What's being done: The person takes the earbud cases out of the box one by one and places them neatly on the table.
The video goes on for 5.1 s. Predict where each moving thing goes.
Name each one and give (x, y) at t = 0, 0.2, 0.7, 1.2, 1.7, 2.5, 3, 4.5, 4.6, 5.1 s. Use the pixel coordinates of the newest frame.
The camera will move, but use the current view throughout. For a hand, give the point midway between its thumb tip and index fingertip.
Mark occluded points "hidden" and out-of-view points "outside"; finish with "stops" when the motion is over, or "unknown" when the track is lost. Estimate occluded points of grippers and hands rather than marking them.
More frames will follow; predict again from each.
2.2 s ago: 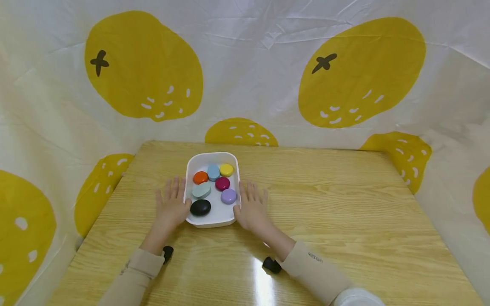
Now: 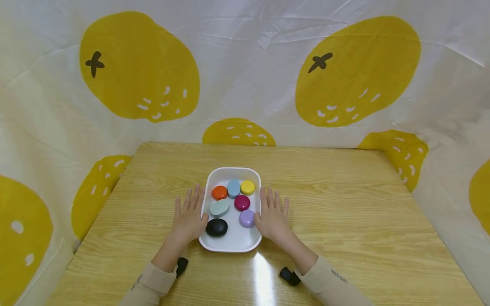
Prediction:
white plastic box: (231, 210) (231, 213) (230, 223) stops
light blue earbud case: (234, 188) (233, 191) (232, 198) (232, 199) (232, 199) (230, 200) (231, 198) (278, 193) stops
magenta earbud case: (242, 202) (242, 205) (241, 214) stops
lavender earbud case: (247, 218) (247, 222) (246, 231) stops
yellow earbud case: (247, 187) (248, 190) (247, 197) stops
pale mint earbud case: (219, 207) (219, 211) (217, 219) stops
black earbud case: (217, 227) (216, 231) (214, 241) stops
orange earbud case: (219, 193) (219, 195) (218, 203) stops
right hand: (259, 201) (258, 204) (258, 213) (254, 207) (227, 202) (224, 204) (225, 200) (273, 195) (273, 196) (257, 183)

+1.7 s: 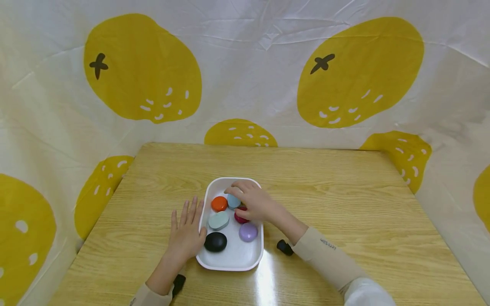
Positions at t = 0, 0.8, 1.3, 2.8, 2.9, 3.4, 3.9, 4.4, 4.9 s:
light blue earbud case: (234, 201) (232, 201) (232, 199) (280, 194) stops
right hand: (229, 202) (226, 204) (227, 201) (275, 196) (275, 196) (259, 184) (229, 203) (228, 218) (231, 220)

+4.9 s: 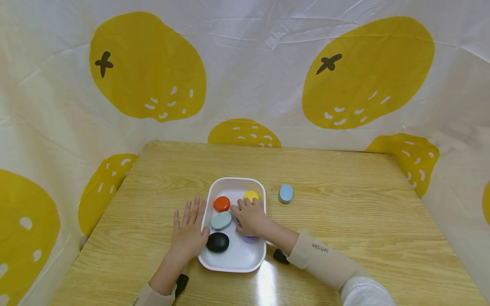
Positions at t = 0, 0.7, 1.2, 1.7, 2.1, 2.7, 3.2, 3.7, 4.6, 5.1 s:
magenta earbud case: hidden (253, 193) (294, 187) (301, 195) (301, 195) (303, 196) stops
lavender earbud case: (250, 238) (250, 238) (250, 238) (250, 238) (250, 238) (250, 238) (250, 238) (250, 238) (249, 237) (249, 217)
right hand: (234, 220) (250, 195) (290, 186) (298, 194) (299, 196) (287, 186) (249, 206) (238, 234) (242, 240) (245, 220)

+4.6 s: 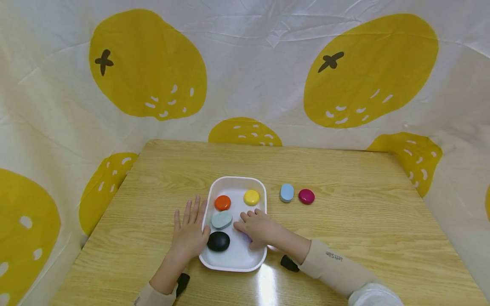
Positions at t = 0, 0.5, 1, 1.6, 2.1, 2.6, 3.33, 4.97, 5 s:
lavender earbud case: (250, 237) (250, 217) (302, 190) (325, 195) (325, 197) stops
right hand: (243, 240) (246, 220) (295, 190) (321, 195) (322, 198) (319, 187) (260, 188) (245, 198) (245, 198)

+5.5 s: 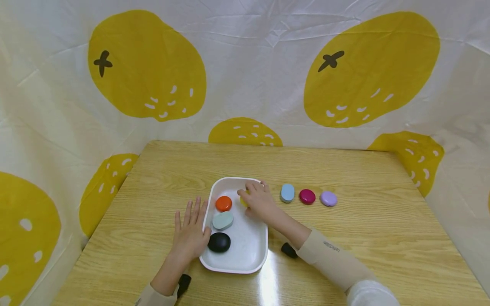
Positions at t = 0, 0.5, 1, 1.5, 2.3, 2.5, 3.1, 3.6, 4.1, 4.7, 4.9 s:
yellow earbud case: (244, 201) (288, 183) (344, 190) (348, 199) stops
pale mint earbud case: (223, 220) (223, 220) (223, 220) (223, 220) (223, 220) (223, 220) (223, 220) (223, 220) (220, 222) (229, 212) (242, 201)
right hand: (244, 201) (284, 186) (339, 191) (346, 200) (344, 197) (334, 186) (251, 198) (222, 221) (219, 225) (227, 217) (238, 204)

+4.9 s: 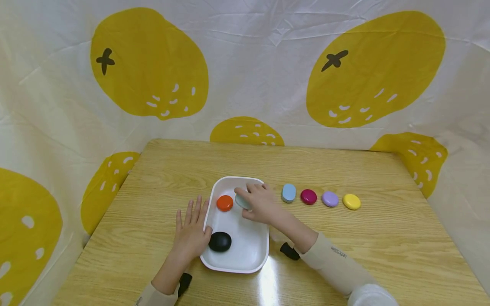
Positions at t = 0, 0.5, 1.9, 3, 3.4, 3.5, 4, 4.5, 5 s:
pale mint earbud case: (243, 201) (282, 197) (285, 217) (289, 217) (289, 217) (289, 217) (289, 217) (289, 217) hidden
black earbud case: (220, 241) (220, 241) (220, 241) (220, 241) (217, 242) (217, 242) (219, 246) (227, 243) (260, 209)
right hand: (239, 203) (277, 197) (284, 216) (230, 234) (218, 246) (217, 246) (218, 249) (223, 247) (256, 212)

